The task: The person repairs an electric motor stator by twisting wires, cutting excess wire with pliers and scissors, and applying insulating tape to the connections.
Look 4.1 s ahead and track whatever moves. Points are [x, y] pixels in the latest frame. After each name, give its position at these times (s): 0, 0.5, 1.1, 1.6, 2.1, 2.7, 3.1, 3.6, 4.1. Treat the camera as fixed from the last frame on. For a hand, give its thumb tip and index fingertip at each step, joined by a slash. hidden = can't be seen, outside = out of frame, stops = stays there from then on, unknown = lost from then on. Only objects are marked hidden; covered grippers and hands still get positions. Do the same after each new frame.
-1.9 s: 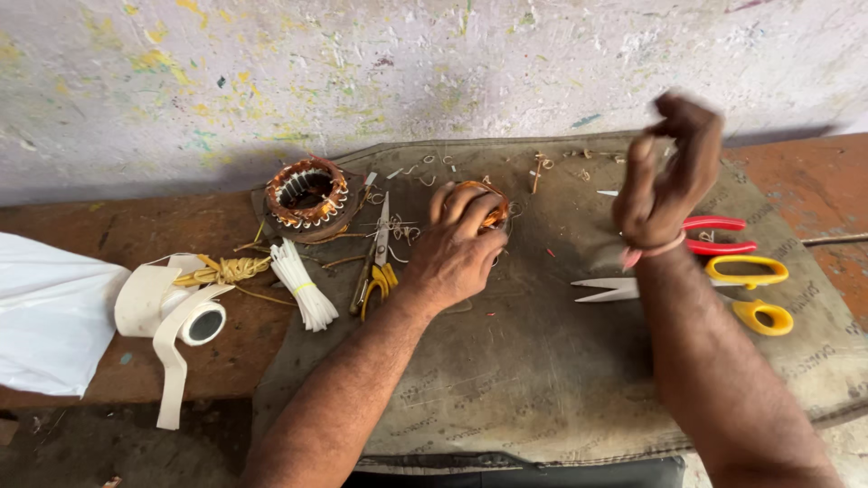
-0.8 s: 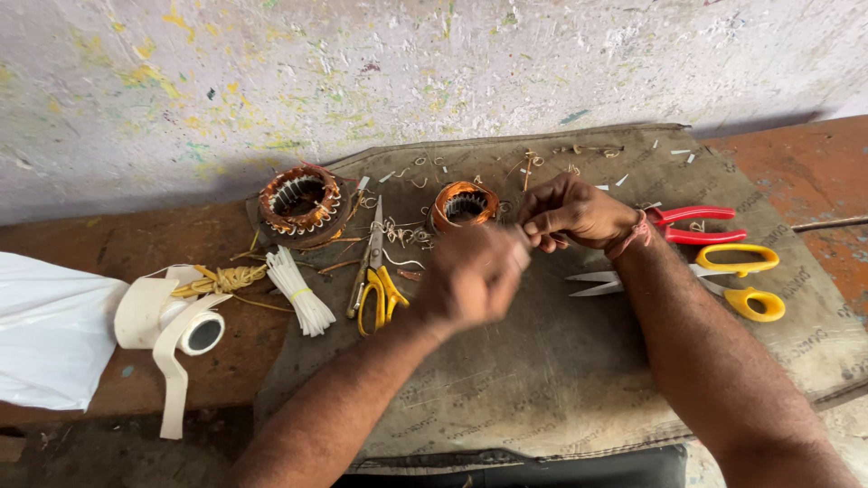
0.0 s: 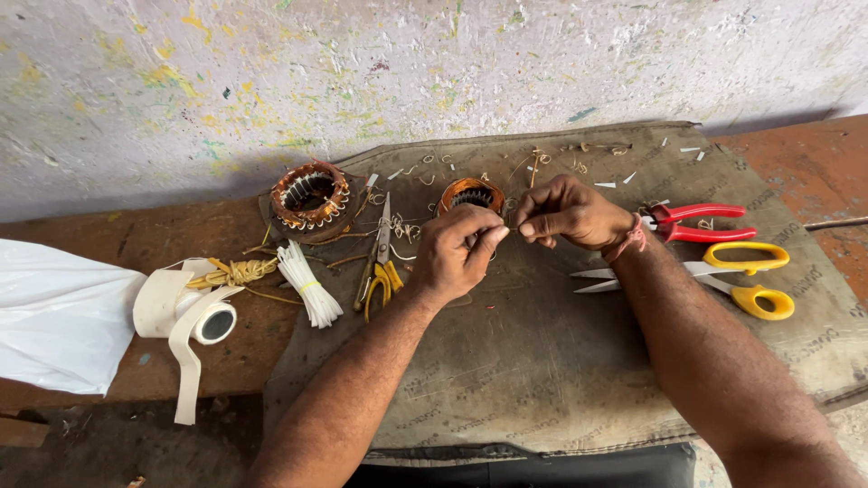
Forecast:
thin copper lead wire: [514, 229] [503, 234] [505, 229] [501, 252] [519, 227] [501, 251] [516, 211] [504, 239] [518, 247]
left hand: [503, 228]/[497, 226] [474, 263]/[474, 258] [486, 237]/[484, 236] [494, 248]/[497, 252] [519, 266]/[517, 261] [496, 246]/[500, 252] [517, 280]/[517, 272] [500, 239]/[503, 246] [506, 262]/[505, 264]
right hand: [525, 233]/[521, 231] [531, 222]/[528, 225] [531, 197]/[522, 213] [512, 243]/[514, 252] [552, 211]/[539, 218] [506, 247]/[506, 260] [546, 214]/[545, 230] [500, 239]/[506, 259] [525, 213]/[525, 221]

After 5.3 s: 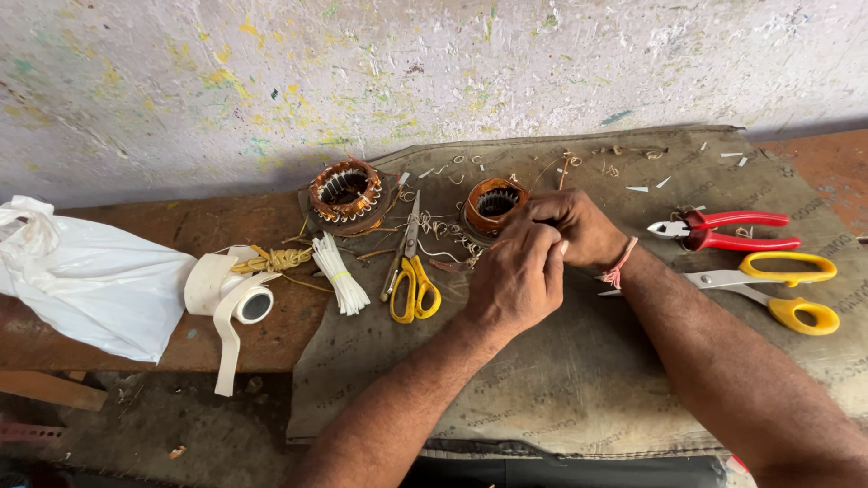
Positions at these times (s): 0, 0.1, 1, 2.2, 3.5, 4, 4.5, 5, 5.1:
large yellow-handled scissors: [732, 279] [732, 279] [732, 279] [732, 279] [711, 285] [681, 293] [650, 288] [709, 293] [720, 297]
left hand: [561, 245]/[552, 244] [569, 248]/[561, 247] [531, 220]/[527, 208] [523, 220]/[535, 203] [535, 203]/[533, 204] [533, 202]/[530, 207] [537, 208]/[530, 211] [536, 223]/[533, 182] [529, 226]/[529, 181]
right hand: [526, 246]/[518, 233] [524, 241]/[524, 236] [555, 198]/[552, 198] [604, 162]/[568, 172] [771, 324]/[727, 267] [724, 358]/[694, 307] [669, 345]/[650, 281] [742, 355]/[734, 287] [759, 359]/[753, 296]

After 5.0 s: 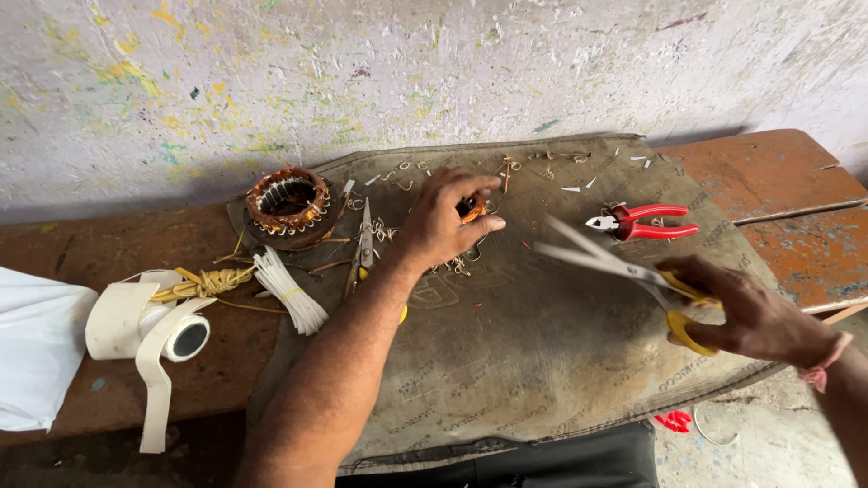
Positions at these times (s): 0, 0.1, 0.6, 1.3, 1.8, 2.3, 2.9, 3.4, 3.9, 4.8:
large yellow-handled scissors: [643, 277] [647, 279] [633, 268] [649, 278] [649, 285] [631, 267] [604, 242] [595, 239] [631, 241] [602, 209]
left hand: [500, 225]/[497, 186] [494, 229]/[492, 185] [487, 230]/[486, 193] [476, 213]/[485, 204] [491, 216]/[497, 205] [489, 219]/[489, 213] stops
right hand: [672, 325]/[660, 270] [681, 327]/[670, 276] [629, 267]/[622, 247] [599, 288]/[582, 265] [585, 303]/[574, 284] [550, 267]/[562, 264] [507, 221]/[522, 211] [503, 220]/[516, 216] [531, 231]/[546, 224] [496, 230]/[515, 224]

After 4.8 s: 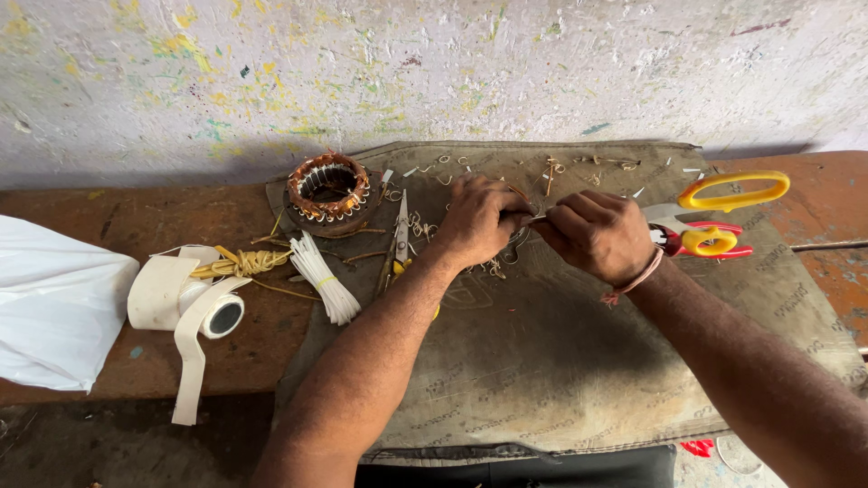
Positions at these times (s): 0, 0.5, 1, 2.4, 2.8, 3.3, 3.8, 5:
large yellow-handled scissors: [656, 217] [718, 257] [648, 248] [665, 204] [728, 242] [661, 261] [658, 249] [700, 229]
thin copper lead wire: [534, 217] [541, 218] [536, 216] [534, 218] [539, 216] [540, 214] [538, 219] [547, 233]
right hand: [538, 229]/[559, 224] [581, 268]/[603, 253] [546, 224]/[560, 219] [552, 228]/[554, 222] [580, 278]/[592, 266] [550, 226]/[570, 224] [543, 230]/[560, 228] [564, 254]/[576, 242]

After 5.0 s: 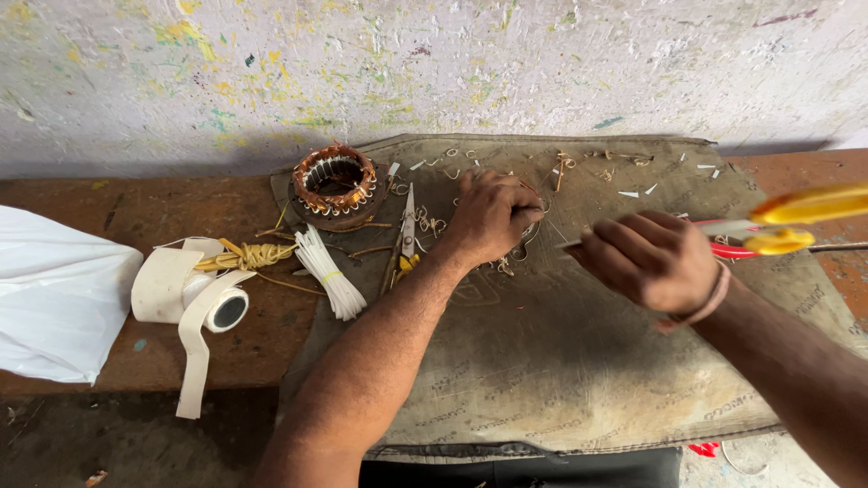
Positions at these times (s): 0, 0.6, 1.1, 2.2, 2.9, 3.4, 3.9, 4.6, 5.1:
large yellow-handled scissors: [719, 230] [689, 163] [701, 168] [667, 248] [664, 285] [671, 289] [671, 289] [667, 288] [677, 281]
thin copper lead wire: [557, 230] [547, 213] [551, 229] [542, 215] [555, 240] [553, 208] [560, 213] [569, 220] [577, 226]
left hand: [539, 218]/[535, 214] [538, 217]/[535, 214] [540, 214]/[533, 215] [538, 215]/[535, 212] [537, 214]/[534, 209] [542, 227]/[549, 197] [546, 217]/[549, 208] stops
right hand: [576, 254]/[589, 242] [578, 218]/[577, 214] [571, 231]/[584, 232] [553, 224]/[573, 228] [574, 270]/[589, 256] [560, 197]/[556, 218] [584, 203]/[569, 223] [599, 292]/[588, 285] [608, 308]/[596, 289]

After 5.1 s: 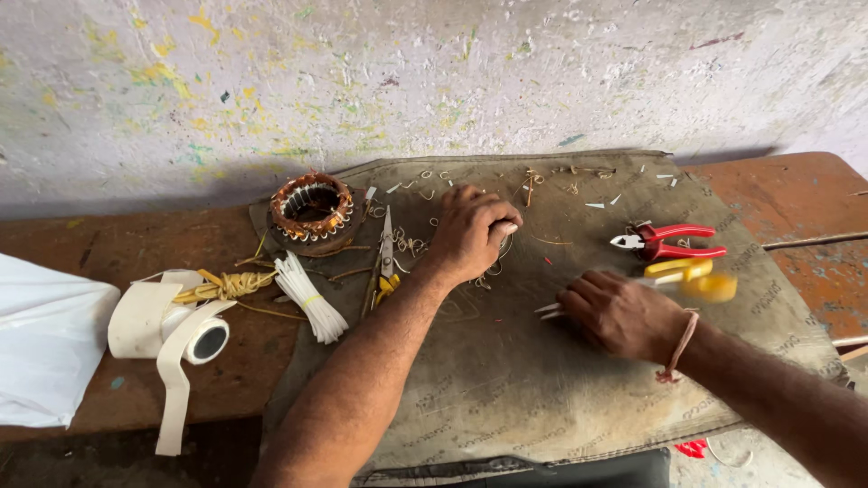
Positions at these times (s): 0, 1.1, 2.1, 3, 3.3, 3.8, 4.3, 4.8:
large yellow-handled scissors: [643, 286] [702, 201] [640, 185] [635, 196] [664, 210] [646, 262] [646, 226] [667, 227]
thin copper lead wire: [547, 240] [547, 236] [523, 234] [523, 233] [528, 247] [535, 263] [529, 243] [527, 243]
right hand: [581, 316]/[569, 299] [578, 229]/[577, 208] [542, 238]/[546, 234] [548, 238]/[537, 233] [539, 255]/[547, 247] [565, 256]/[573, 245] [536, 245]/[540, 232] [544, 254]/[550, 249]

